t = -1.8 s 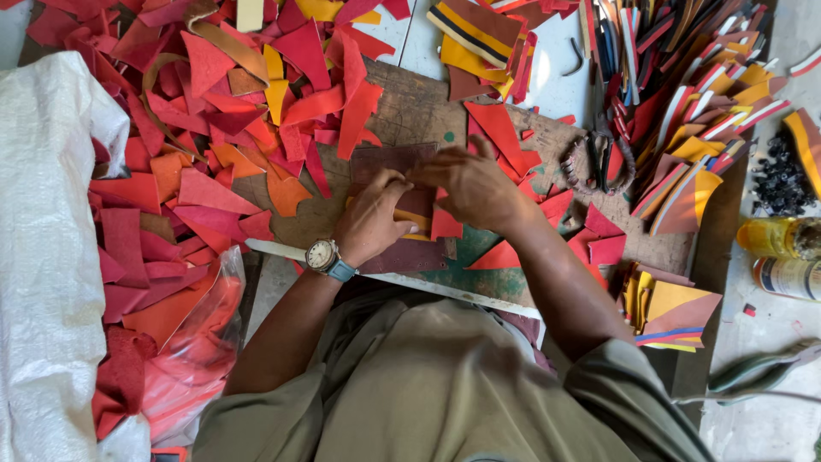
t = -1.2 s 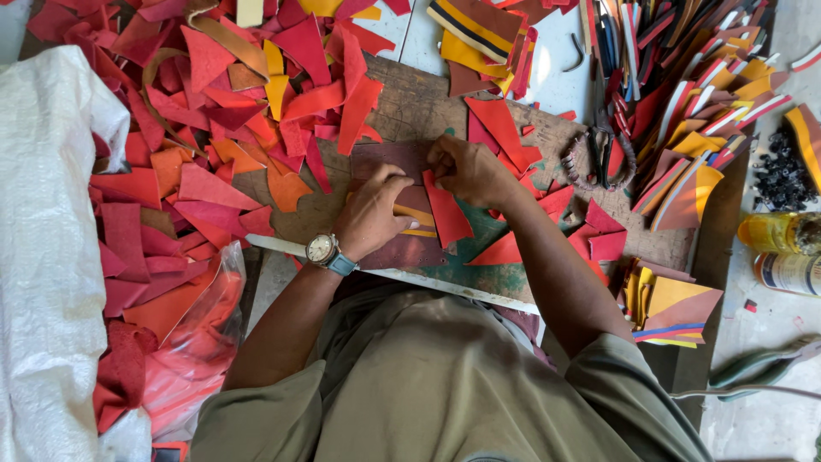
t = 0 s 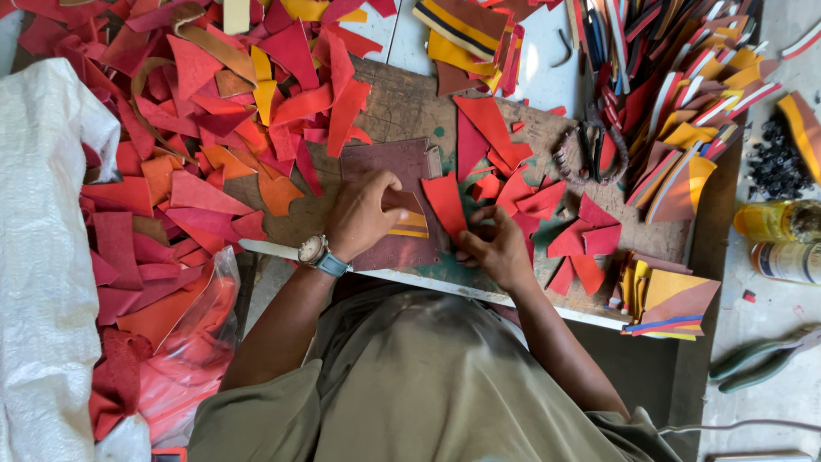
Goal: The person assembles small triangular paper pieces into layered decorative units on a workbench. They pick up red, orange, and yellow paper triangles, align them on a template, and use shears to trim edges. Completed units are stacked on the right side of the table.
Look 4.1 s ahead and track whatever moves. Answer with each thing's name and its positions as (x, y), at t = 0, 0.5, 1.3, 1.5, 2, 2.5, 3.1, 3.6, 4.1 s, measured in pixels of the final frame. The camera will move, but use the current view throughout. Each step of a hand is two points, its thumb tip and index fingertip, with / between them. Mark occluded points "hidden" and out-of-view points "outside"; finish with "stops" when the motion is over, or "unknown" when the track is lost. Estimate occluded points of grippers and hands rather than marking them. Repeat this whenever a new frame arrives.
brown panel with yellow stripes: (403, 217) (400, 215) (380, 213) (379, 213) (373, 211) stops
left hand: (406, 213)/(395, 189) (407, 189)/(400, 184) (414, 239)/(412, 199) (412, 244)/(408, 202) (414, 234)/(409, 200) (427, 235)/(412, 197) (422, 234)/(417, 198) (424, 242)/(412, 198) (425, 242)/(411, 199)
right hand: (461, 232)/(471, 222) (441, 244)/(461, 232) (439, 261)/(452, 224) (438, 265)/(454, 224) (435, 265)/(450, 225) (435, 262)/(455, 215) (438, 267)/(454, 223) (442, 246)/(454, 205) (444, 247)/(453, 207)

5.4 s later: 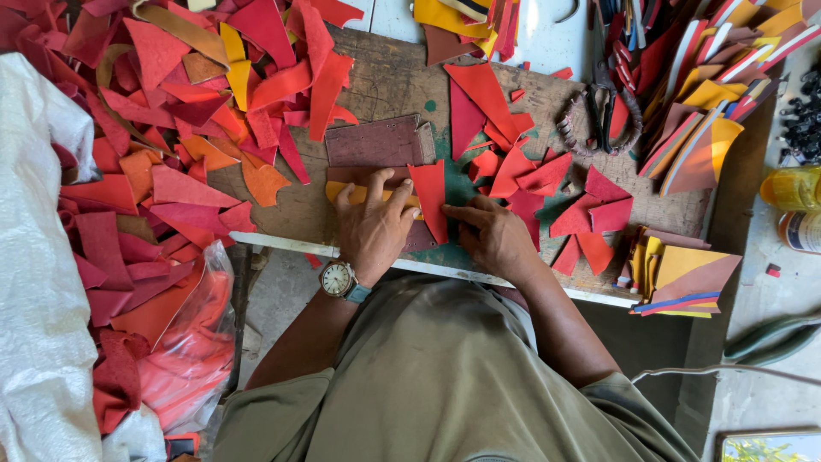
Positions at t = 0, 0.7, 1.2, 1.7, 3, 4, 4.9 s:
red tapered piece: (430, 195) (429, 193) (429, 184) (429, 197) (457, 88) (505, 15) (487, 28)
shears with wrapped handles: (599, 103) (599, 103) (599, 103) (599, 103) (609, 122) (491, 172) (483, 175)
left hand: (416, 211)/(409, 182) (418, 211)/(409, 181) (419, 208)/(410, 179) (417, 213)/(410, 180) (438, 106)/(430, 65) (498, 78)/(517, 3) (485, 90)/(494, 29)
right hand: (461, 228)/(446, 206) (438, 218)/(451, 210) (428, 207)/(444, 200) (417, 183)/(437, 180) (599, 124)/(604, 109) (458, 174)/(472, 171) (455, 177)/(467, 183)

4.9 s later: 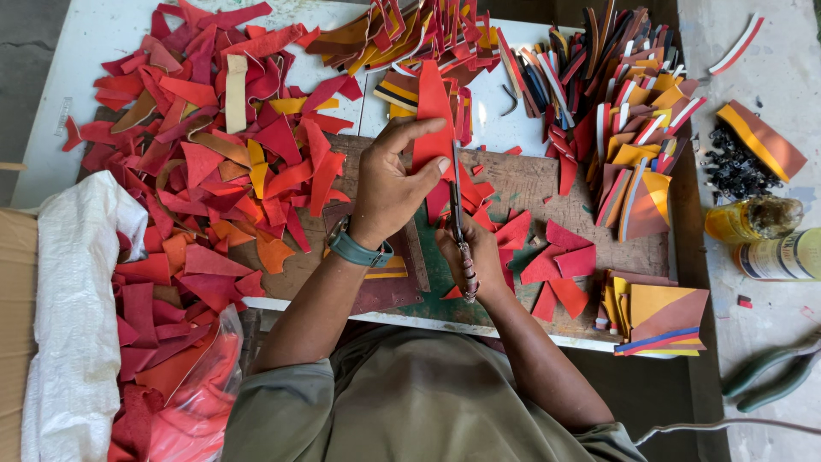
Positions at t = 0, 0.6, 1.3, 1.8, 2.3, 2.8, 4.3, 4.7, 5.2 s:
red tapered piece: (432, 122) (454, 149) (444, 162) (412, 208) (425, 250) (412, 234) (410, 253) stops
brown panel with yellow stripes: (386, 263) (386, 263) (386, 263) (386, 263) (386, 263) (366, 260) stops
shears with wrapped handles: (462, 231) (469, 228) (468, 219) (478, 248) (533, 200) (532, 223) stops
left hand: (443, 163)/(440, 123) (459, 175)/(462, 137) (448, 173)/(450, 151) (418, 210)/(446, 201) (417, 236)/(418, 236) (397, 269)/(396, 254) (403, 280)/(402, 258) stops
right hand: (439, 236)/(450, 240) (443, 229)/(446, 235) (446, 223)/(451, 243) (460, 254)/(465, 251) (533, 216)/(551, 213) (451, 247)/(461, 244) (422, 276)/(427, 248) stops

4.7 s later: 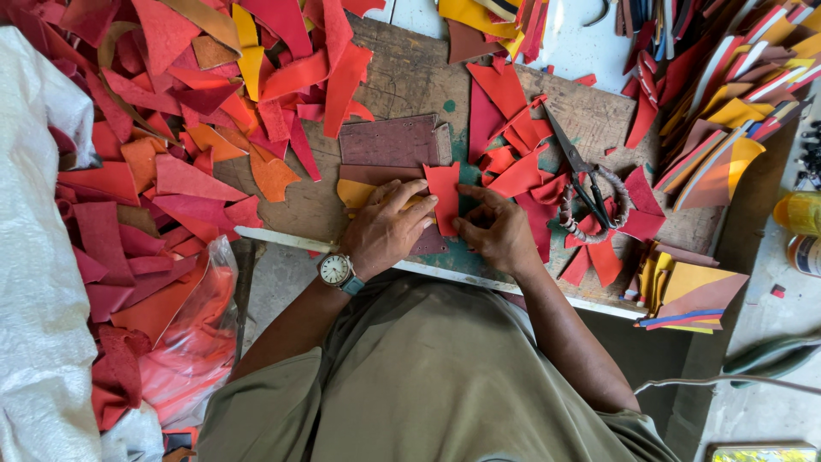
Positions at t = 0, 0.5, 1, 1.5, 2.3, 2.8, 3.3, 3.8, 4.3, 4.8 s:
red tapered piece: (443, 196) (444, 197) (445, 195) (444, 196) (445, 192) (472, 171) (490, 181) (506, 211) (489, 178) (503, 69)
brown panel with yellow stripes: (377, 193) (377, 194) (380, 191) (380, 192) (384, 195) (438, 223) (449, 234) (470, 217) (459, 208) (462, 78)
left hand: (427, 226)/(433, 199) (424, 223)/(432, 197) (424, 223)/(438, 196) (425, 220)/(437, 196) (421, 206)/(430, 178) (426, 193)/(417, 179) (444, 204)/(432, 195) (468, 183)/(462, 169) (478, 182)/(469, 172) (485, 64)/(490, 38)
right hand: (454, 223)/(460, 187) (454, 228)/(461, 189) (455, 224)/(462, 187) (459, 213)/(460, 184) (453, 214)/(465, 188) (507, 188)/(489, 160) (523, 198)/(506, 172) (525, 205)/(500, 182) (498, 210)/(479, 200) (493, 219)/(519, 162)

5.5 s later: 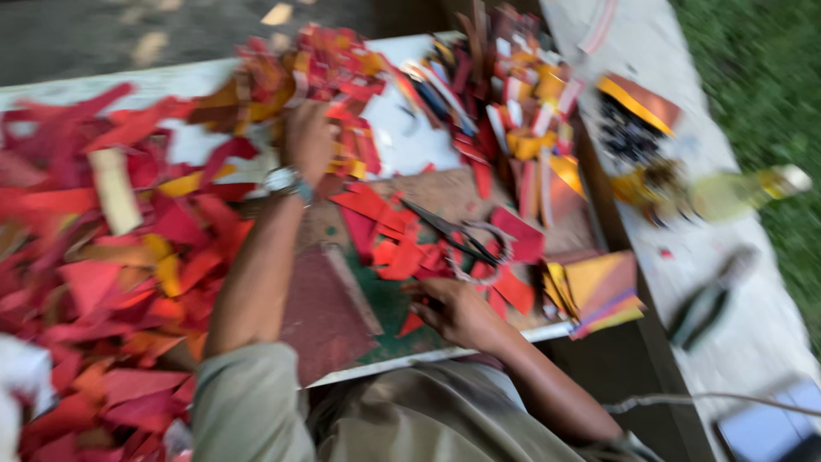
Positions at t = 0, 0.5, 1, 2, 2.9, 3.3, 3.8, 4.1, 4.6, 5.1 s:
brown panel with yellow stripes: (331, 135) (311, 133) stops
brown panel with yellow triangle and pale stripe: (564, 190) (564, 190) (561, 178) (290, 311) (292, 318) (304, 312) (301, 315) (306, 310) stops
long red triangular piece: (361, 203) (361, 203) (361, 203) (361, 203) (361, 203) (361, 203) (361, 203) (361, 203) (364, 197) (450, 142)
left hand: (342, 123)/(337, 101) (525, 339)/(535, 329) (392, 299)/(389, 285) (261, 315)/(253, 303) (262, 322)/(240, 314) (321, 318)/(308, 311) (338, 326)/(322, 293) stops
right hand: (417, 309)/(407, 291) (544, 257)/(551, 250) (561, 191)/(582, 174) (327, 302)/(334, 285) (336, 334)/(319, 316) (367, 353)/(338, 312) (379, 363)/(353, 342) (400, 335)/(389, 320) (380, 211)/(380, 185) (455, 163)/(459, 160)

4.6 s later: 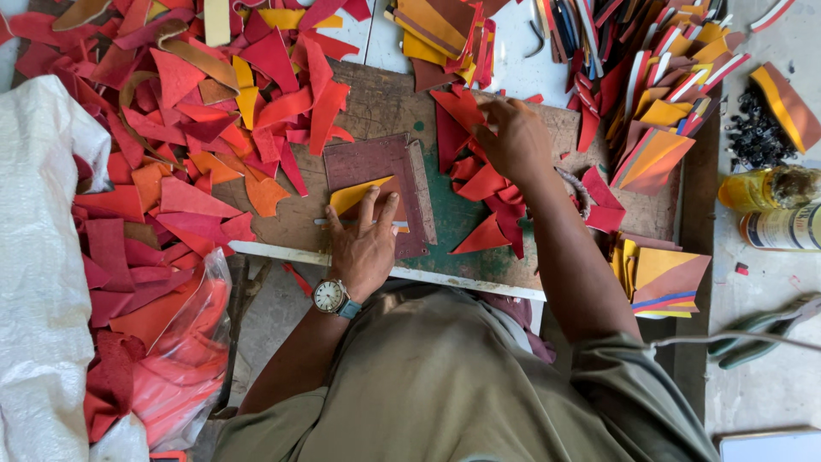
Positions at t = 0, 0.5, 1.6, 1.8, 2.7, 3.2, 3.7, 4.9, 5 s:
brown panel with yellow triangle and pale stripe: (364, 207) (364, 207) (366, 206) (363, 209) (399, 202) (666, 273) (720, 305) (716, 276) (716, 276)
brown panel with orange wedge and grey stripe: (652, 159) (652, 159) (652, 159) (652, 159) (652, 159) (652, 159) (652, 159) (531, 175) (520, 171)
long red triangular piece: (462, 108) (571, 83) (563, 108) stops
left hand: (396, 227)/(390, 193) (396, 228)/(392, 193) (354, 211)/(356, 173) (343, 203)/(350, 172) (371, 191)/(379, 166) (618, 249)/(624, 233) (671, 285)/(678, 265) (541, 171)/(544, 153) (525, 165)/(526, 153)
right hand: (477, 128)/(487, 101) (575, 107)/(578, 106) (432, 270)/(405, 221) (428, 271)/(403, 224) (510, 241)/(519, 223) (672, 293)/(694, 278) (732, 308)/(759, 308) (578, 206)/(582, 196) (585, 220)/(593, 180)

